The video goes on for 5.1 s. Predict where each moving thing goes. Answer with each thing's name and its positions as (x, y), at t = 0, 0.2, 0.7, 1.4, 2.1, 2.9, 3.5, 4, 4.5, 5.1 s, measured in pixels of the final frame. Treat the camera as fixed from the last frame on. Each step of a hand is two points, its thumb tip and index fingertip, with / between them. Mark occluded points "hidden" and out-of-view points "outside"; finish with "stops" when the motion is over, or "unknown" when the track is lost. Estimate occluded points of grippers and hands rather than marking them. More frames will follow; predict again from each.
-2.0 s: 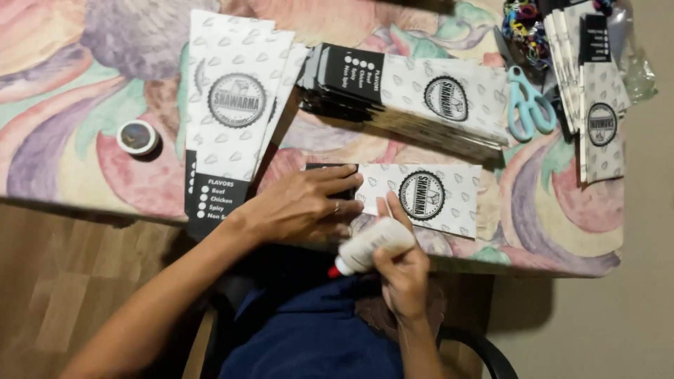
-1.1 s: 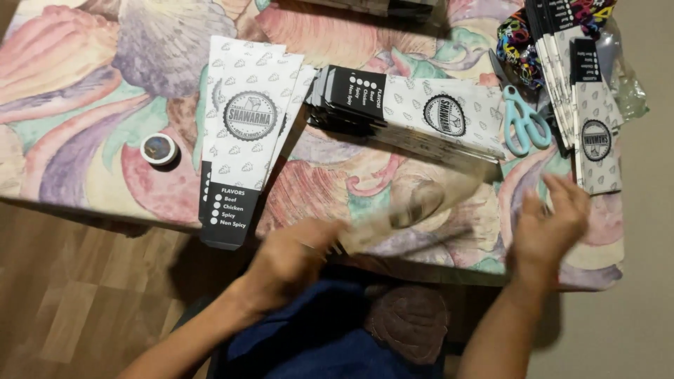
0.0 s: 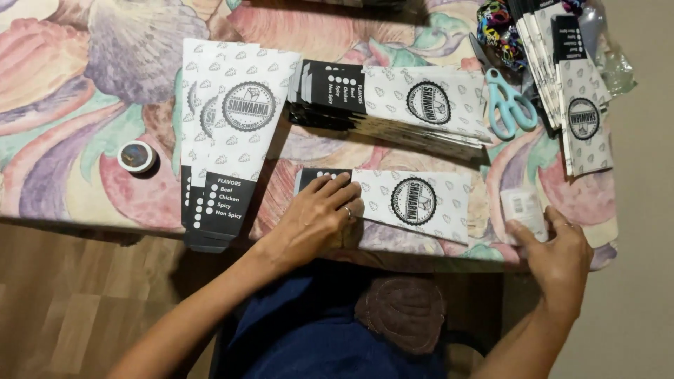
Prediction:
white glue bottle with red tip: (524, 219) (541, 236) (477, 241) (522, 257) (384, 219) (429, 256) (523, 224) (526, 223) (526, 223) (527, 215)
black and white shawarma wrapper: (384, 197) (383, 197) (387, 194) (385, 192) (390, 190) (382, 197) (368, 224) (250, 122) (237, 139) (234, 138)
black and white shawarma wrapper: (397, 96) (397, 96) (397, 96) (397, 96) (397, 96) (397, 96) (397, 96) (397, 96) (399, 99) (397, 200)
left hand: (343, 216)/(361, 202) (344, 214)/(357, 209) (354, 180)/(345, 182) (355, 179)/(348, 181) (356, 172)/(345, 173) (343, 244)/(356, 208) (333, 249)/(339, 239) (192, 155)/(175, 138) (242, 172)/(242, 171) (359, 221)/(376, 205)
right hand: (511, 225)/(552, 208) (522, 234)/(542, 232) (468, 243)/(494, 238) (514, 251)/(546, 254) (372, 226)/(398, 217) (434, 261)/(442, 226) (520, 218)/(548, 207) (425, 134)/(427, 124) (419, 139)/(431, 113) (527, 226)/(546, 212)

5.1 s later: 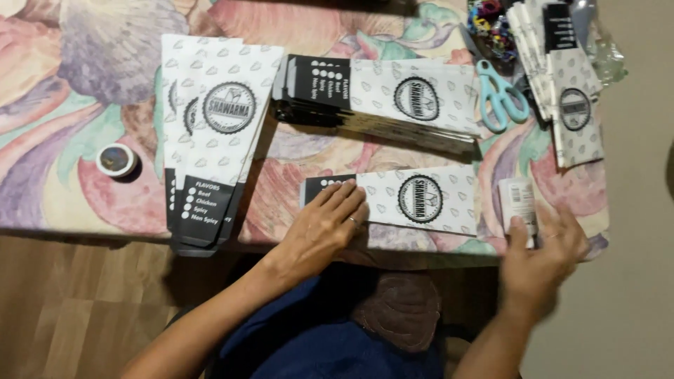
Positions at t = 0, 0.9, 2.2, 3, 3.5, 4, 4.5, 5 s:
white glue bottle with red tip: (519, 211) (508, 248) (397, 222) (551, 223) (540, 226) stops
black and white shawarma wrapper: (389, 198) (391, 196) (397, 194) (390, 197) (389, 198) (390, 197) (374, 242) (215, 144)
black and white shawarma wrapper: (383, 91) (383, 91) (383, 91) (383, 91) (383, 91) (383, 91) (385, 93) (395, 182)
left hand: (350, 221)/(367, 204) (353, 186)/(347, 198) (363, 179)/(349, 179) (374, 218)/(368, 206) (375, 252)/(385, 210) (338, 259)/(300, 199) (358, 263)/(376, 242) (182, 143)/(163, 169)
right hand: (519, 221)/(539, 206) (499, 247)/(540, 245) (381, 229)/(417, 215) (566, 215)/(573, 213) (477, 226)/(482, 207) (439, 252)/(464, 213) (422, 140)/(429, 112) (428, 206)/(424, 202)

